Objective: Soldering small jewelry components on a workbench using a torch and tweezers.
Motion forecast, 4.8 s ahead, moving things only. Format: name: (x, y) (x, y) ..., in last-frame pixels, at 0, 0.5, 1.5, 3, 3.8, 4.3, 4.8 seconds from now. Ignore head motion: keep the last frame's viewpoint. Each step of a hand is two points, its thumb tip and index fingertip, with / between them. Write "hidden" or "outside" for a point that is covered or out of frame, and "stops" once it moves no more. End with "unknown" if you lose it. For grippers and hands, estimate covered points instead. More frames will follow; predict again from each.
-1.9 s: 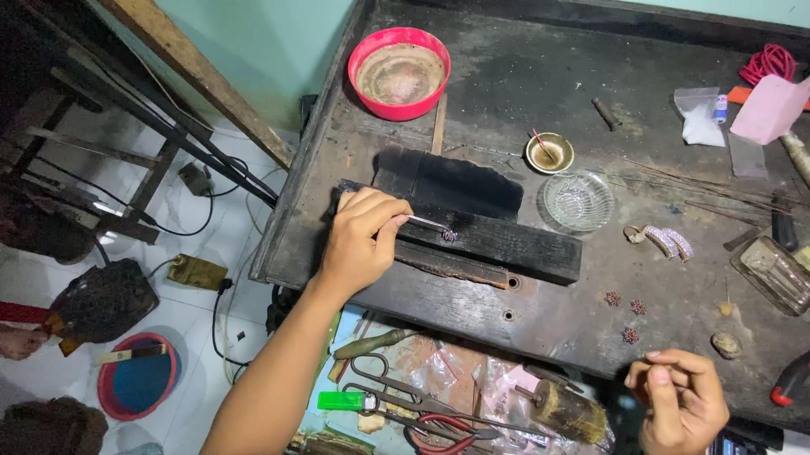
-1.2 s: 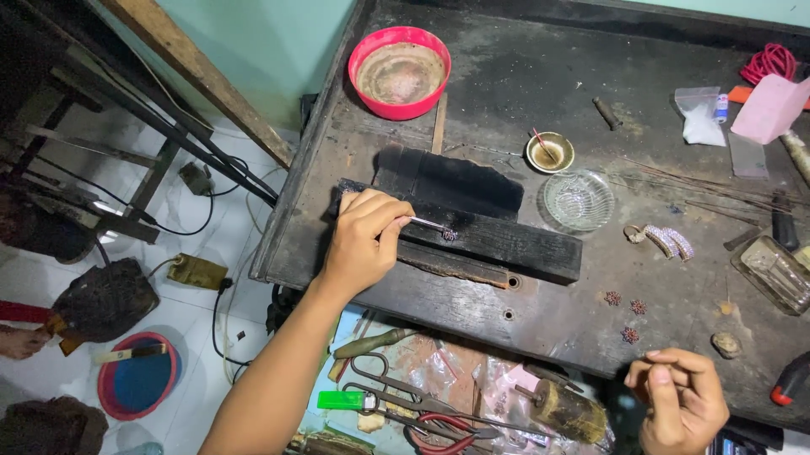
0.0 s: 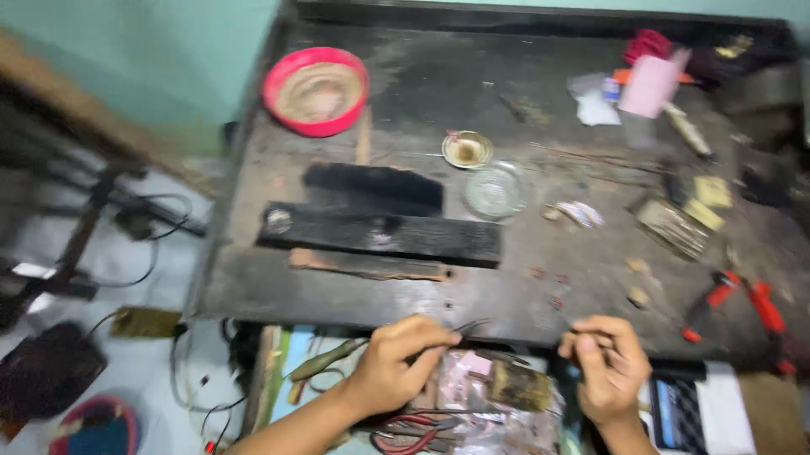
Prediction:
metal tweezers: (448, 337) (424, 344) (407, 335) (368, 314) (385, 325) stops
ribbed glass dish: (496, 191) (496, 191) (490, 190) (434, 311) stops
left hand: (440, 344)/(455, 339) (435, 349)/(443, 341) (413, 338)/(428, 332) (387, 313)/(385, 310) (400, 320)/(400, 319) stops
right hand: (586, 338)/(580, 328) (630, 323)/(621, 321) (471, 206)/(501, 147) (419, 350)/(445, 273) (418, 339)/(461, 276) stops

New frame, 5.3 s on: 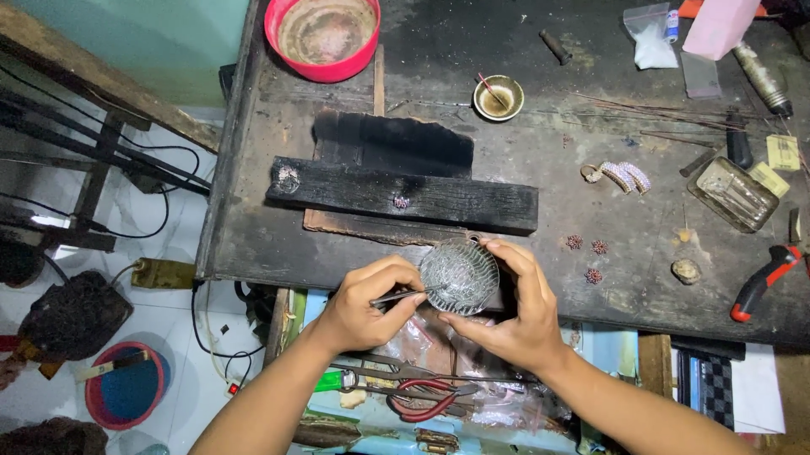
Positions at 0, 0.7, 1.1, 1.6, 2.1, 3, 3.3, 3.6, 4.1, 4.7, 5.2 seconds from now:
metal tweezers: (405, 294) (406, 293) (391, 286) (362, 259) (343, 246) (346, 245) (344, 242) (347, 240) (349, 244) (349, 245) (337, 205)
ribbed glass dish: (458, 277) (458, 276) (459, 275) (461, 282) (502, 252) (539, 130) (530, 140) stops
left hand: (423, 294)/(423, 292) (421, 293)/(421, 291) (415, 281)/(413, 281) (375, 257)/(373, 259) (358, 245)/(354, 249) (360, 242)/(357, 245) (359, 239)/(354, 240) (362, 237)/(355, 239) (365, 241)/(360, 244) (365, 238)/(361, 243) (351, 198)/(351, 204)
right hand: (444, 309)/(490, 247) (443, 308)/(489, 248) (442, 308)/(488, 245) (447, 322)/(474, 239) (479, 290)/(529, 205) (513, 166)/(559, 90) (506, 178)/(558, 95) (516, 187)/(565, 91) (565, 150)/(593, 87) (558, 144)/(576, 127) (389, 314)/(379, 264)

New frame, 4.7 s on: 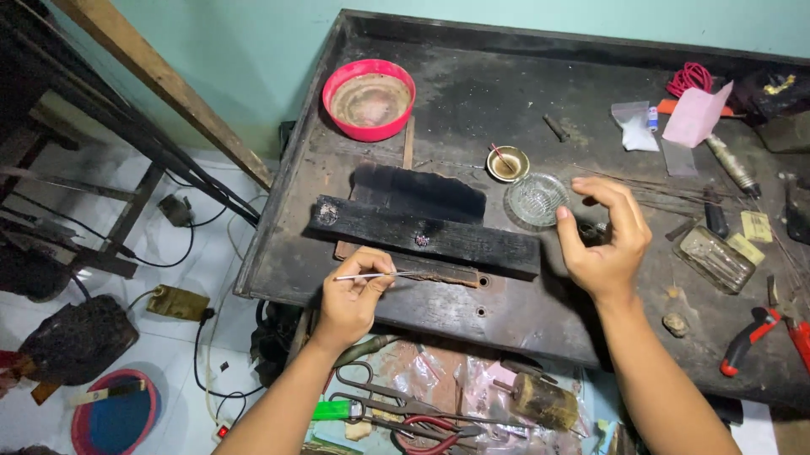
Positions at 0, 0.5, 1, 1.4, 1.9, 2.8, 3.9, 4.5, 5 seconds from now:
metal tweezers: (377, 274) (374, 242) (379, 252) stops
left hand: (392, 270)/(387, 274) (386, 233)/(385, 237) (384, 239)/(388, 242) stops
right hand: (559, 203)/(574, 190) (410, 337)/(405, 289) (383, 321)/(391, 266) (383, 317)/(392, 265) stops

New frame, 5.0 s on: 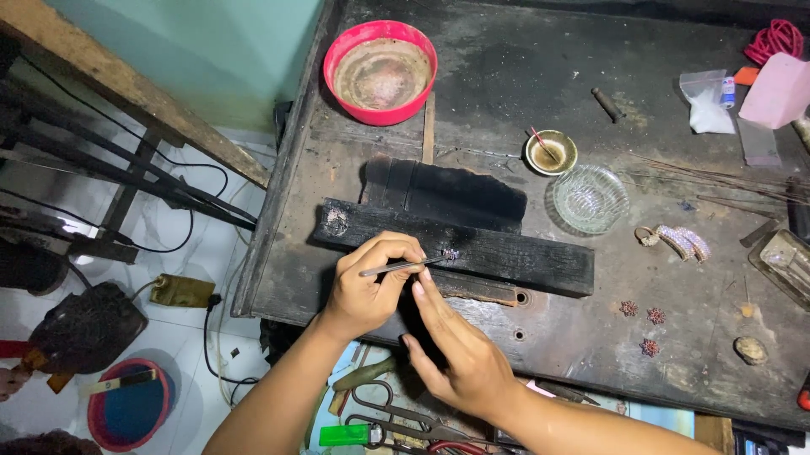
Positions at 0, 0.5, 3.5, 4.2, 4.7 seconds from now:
metal tweezers: (401, 267) (398, 265) (445, 333) stops
light blue tool drawer: (486, 422) (486, 422) (485, 400) (483, 394) (488, 394)
left hand: (410, 258)/(415, 261) (409, 257)/(412, 261) (443, 428)/(422, 418) (240, 223)/(242, 208) (61, 320)/(77, 317)
right hand: (409, 341)/(416, 290) (408, 341)/(415, 290) (589, 414)/(592, 416) (601, 405)/(606, 427) (599, 408)/(604, 415)

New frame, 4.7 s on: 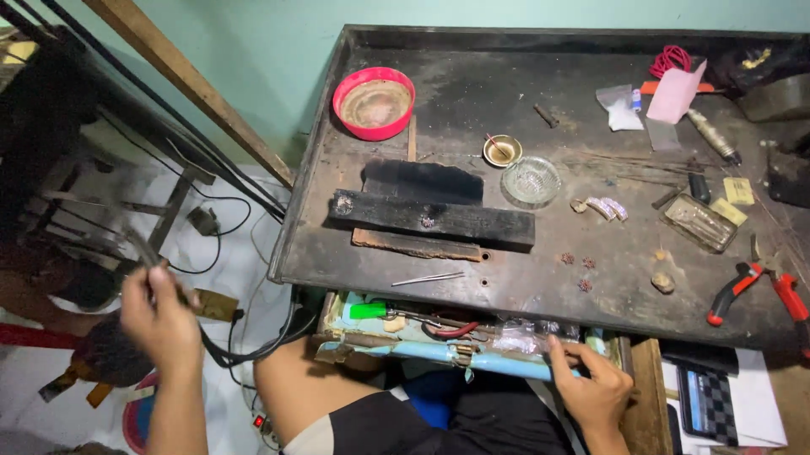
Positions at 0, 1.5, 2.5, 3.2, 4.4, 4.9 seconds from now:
gas soldering torch: (149, 257) (424, 276) (509, 315) (491, 307) (474, 289) (468, 305)
green lighter: (371, 310) (371, 310) (371, 310) (371, 310) (402, 417) (400, 299)
left hand: (158, 271)/(166, 270) (359, 383)/(375, 373) outside (405, 414)/(412, 415) (433, 412)/(423, 405) (393, 267)/(409, 301)
right hand: (554, 341)/(559, 348) (420, 354)/(408, 349) (450, 381)/(438, 376) (454, 379)/(446, 354) (442, 361)/(433, 360) (447, 383)/(474, 331)

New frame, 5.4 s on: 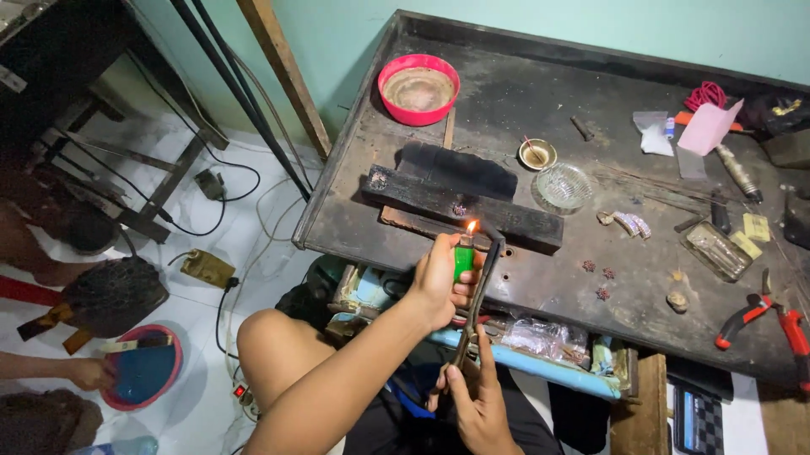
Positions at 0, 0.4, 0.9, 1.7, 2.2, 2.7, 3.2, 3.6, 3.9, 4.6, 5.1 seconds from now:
metal tweezers: (453, 264) (453, 264) (453, 264) (453, 264) (488, 287) (500, 220) (489, 226) stops
gas soldering torch: (476, 307) (457, 313) (445, 299) (415, 281) stops
green lighter: (463, 258) (449, 255) (395, 306) (376, 282) stops
left hand: (459, 239)/(476, 263) (448, 231)/(464, 257) (409, 310)/(391, 288) (403, 327)/(404, 314) (408, 318)/(409, 306) (411, 318)/(411, 309) (406, 321)/(403, 310) (406, 321)/(403, 311) (407, 319)/(404, 310) (406, 314)/(404, 305) (412, 317)/(409, 309)
right hand: (450, 371)/(482, 322) (437, 373)/(467, 322) (421, 360)/(451, 311) (427, 288)/(430, 264) (472, 313)/(485, 294) (512, 245)/(512, 239) (502, 250)/(502, 247) stops

